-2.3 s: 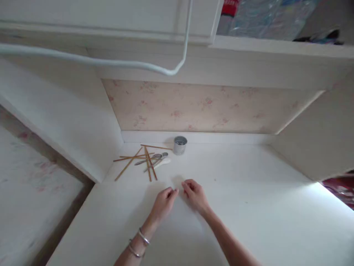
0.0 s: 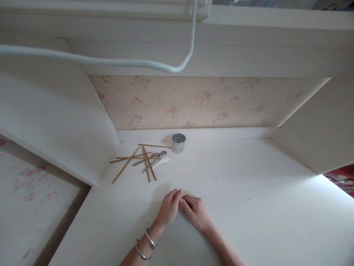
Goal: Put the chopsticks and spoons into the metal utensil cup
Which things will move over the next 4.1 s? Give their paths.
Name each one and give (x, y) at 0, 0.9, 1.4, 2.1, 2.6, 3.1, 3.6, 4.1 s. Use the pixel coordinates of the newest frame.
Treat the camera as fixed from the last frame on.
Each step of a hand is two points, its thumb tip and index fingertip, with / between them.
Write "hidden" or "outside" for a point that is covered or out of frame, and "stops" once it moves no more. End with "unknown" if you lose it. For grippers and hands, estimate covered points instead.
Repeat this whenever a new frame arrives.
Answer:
metal utensil cup: (178, 143) (178, 143) (178, 143) (178, 143) (178, 143) (178, 143) (179, 147) (193, 172)
wooden chopstick: (154, 146) (154, 146) (156, 153) (160, 165) (159, 185) (158, 179) stops
wooden chopstick: (145, 163) (145, 163) (147, 182) (148, 200) (140, 237) (143, 204) stops
darker wooden chopstick: (150, 163) (150, 163) (151, 180) (152, 197) (146, 234) (146, 202) stops
long slim metal spoon: (155, 161) (155, 161) (155, 161) (164, 171) (164, 200) (152, 217) stops
wide-bowled metal spoon: (147, 159) (147, 159) (153, 165) (158, 170) (155, 194) (144, 197) stops
white ceramic spoon: (161, 162) (161, 162) (161, 162) (166, 174) (167, 199) stops
left hand: (181, 190)/(181, 201) (155, 153)/(152, 151) unknown
right hand: (180, 199)/(180, 208) (180, 198)/(184, 209) (180, 195)/(185, 208) (181, 198)/(185, 209) (186, 189)/(184, 198) (179, 158)/(182, 146) (181, 148)/(182, 147) (200, 178)/(198, 175)

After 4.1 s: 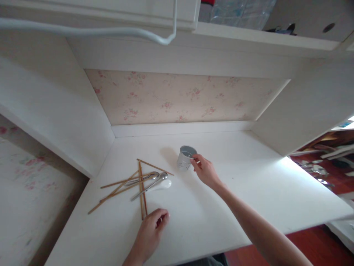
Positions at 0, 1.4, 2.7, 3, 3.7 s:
metal utensil cup: (186, 157) (190, 169) stops
wooden chopstick: (122, 183) (137, 177) (192, 145) (192, 150) (193, 152)
left hand: (170, 214)/(171, 221) (134, 179)/(134, 179) (193, 145)/(190, 144) (192, 151)/(190, 151) (192, 154)/(190, 153)
right hand: (193, 160)/(191, 158) (205, 183)/(203, 183) stops

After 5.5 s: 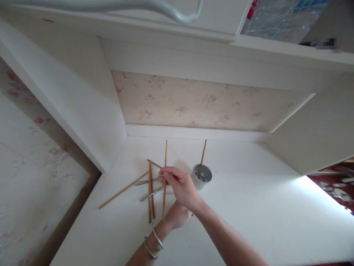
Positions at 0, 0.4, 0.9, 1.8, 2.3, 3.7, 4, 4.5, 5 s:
wooden chopstick: (165, 181) (222, 149) (208, 157) (204, 159) stops
wooden chopstick: (124, 190) (124, 190) (124, 190) (124, 190) (124, 190) (184, 152) (200, 149) (204, 158) (204, 158)
left hand: (196, 209)/(193, 213) (199, 202)/(198, 207) (196, 199)/(197, 203) (198, 198)/(198, 203) (158, 186)/(157, 186) (189, 156)/(186, 155) (204, 152)/(200, 151) (205, 160)/(205, 162) (205, 162)/(204, 165)
right hand: (166, 173)/(160, 171) (223, 149)/(220, 147) (210, 156)/(207, 155) (213, 162)/(208, 160) (220, 180)/(216, 178) (219, 179)/(214, 178) stops

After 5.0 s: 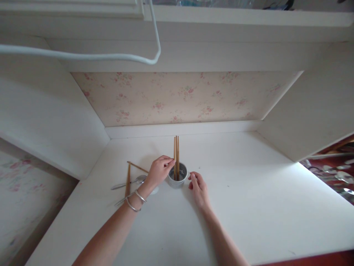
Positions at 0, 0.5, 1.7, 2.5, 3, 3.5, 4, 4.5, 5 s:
wooden chopstick: (141, 168) (141, 168) hidden (134, 153) (189, 148) (180, 157) stops
wooden chopstick: (128, 183) (128, 183) (128, 183) (128, 183) (128, 183) (128, 183) (128, 183) (128, 183) (123, 195)
left hand: (175, 161)/(177, 163) (163, 175)/(165, 176) (169, 209)/(176, 213) (172, 207)/(164, 216) (173, 204)/(164, 213) (174, 202)/(166, 212) (174, 201)/(166, 212) (168, 200)/(160, 212) (126, 186)/(125, 191)

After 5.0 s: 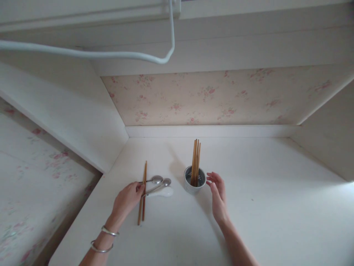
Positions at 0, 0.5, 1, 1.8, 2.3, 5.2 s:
wooden chopstick: (142, 194) (144, 184) (146, 161) (190, 155) (192, 161) hidden
darker wooden chopstick: (145, 191) (145, 191) (145, 191) (145, 191) (145, 191) (163, 166)
left hand: (143, 185)/(142, 190) (146, 178)/(145, 184) (146, 161)/(146, 162) (191, 157)/(191, 160) (193, 165)/(192, 169) unknown
right hand: (212, 183)/(212, 175) (210, 183)/(210, 175) (211, 183)/(209, 175) (211, 182)/(209, 175) (210, 183)/(208, 175) (158, 177)/(164, 162)

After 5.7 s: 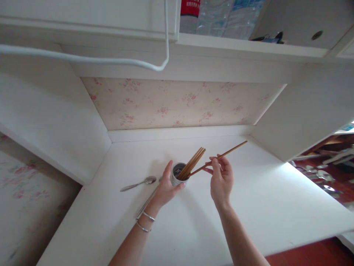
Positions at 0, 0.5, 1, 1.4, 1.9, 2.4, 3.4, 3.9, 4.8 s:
metal utensil cup: (179, 174) (181, 179) (183, 176) (185, 179) stops
darker wooden chopstick: (218, 158) (208, 155) (192, 155) (190, 158) stops
long slim metal spoon: (148, 199) (148, 199) (148, 199) (148, 199) (148, 199) (148, 199) (152, 183) (170, 161) (177, 169)
left hand: (183, 184)/(172, 161) (186, 190)/(173, 168) (185, 186)/(176, 168) (193, 188)/(182, 168) (190, 188)/(183, 168) (187, 191)/(178, 169) (156, 180)/(157, 184) (172, 155)/(169, 156) (180, 167)/(180, 167)
right hand: (215, 160)/(217, 156) (205, 159)/(206, 155) (193, 158)/(190, 157) (191, 160)/(189, 160) (189, 163)/(185, 163) (190, 165)/(188, 164) (202, 175)/(195, 173) (202, 176)/(196, 174) (200, 176)/(193, 176)

